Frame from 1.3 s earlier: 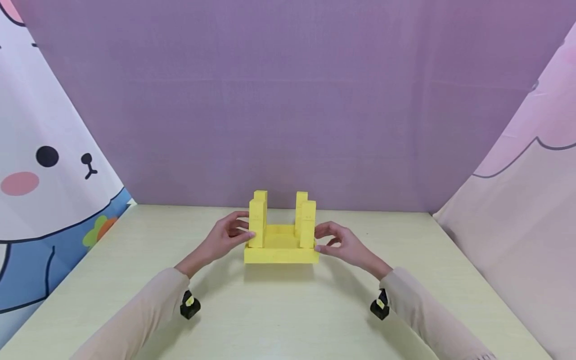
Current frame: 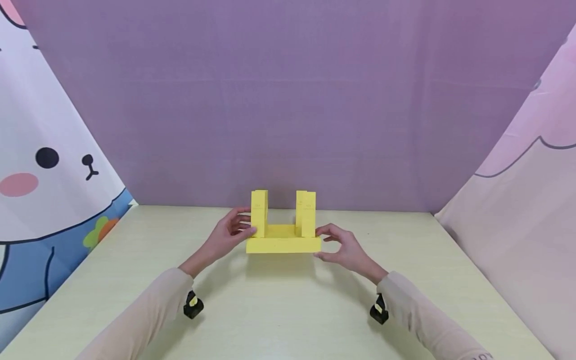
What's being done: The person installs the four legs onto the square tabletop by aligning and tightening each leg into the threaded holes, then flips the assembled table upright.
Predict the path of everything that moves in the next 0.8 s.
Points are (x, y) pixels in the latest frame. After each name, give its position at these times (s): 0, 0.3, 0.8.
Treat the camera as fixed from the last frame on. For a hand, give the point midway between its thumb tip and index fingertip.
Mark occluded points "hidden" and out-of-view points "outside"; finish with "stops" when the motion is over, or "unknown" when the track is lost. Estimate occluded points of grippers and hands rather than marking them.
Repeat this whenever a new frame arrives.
left hand: (253, 220) (252, 233) (251, 237)

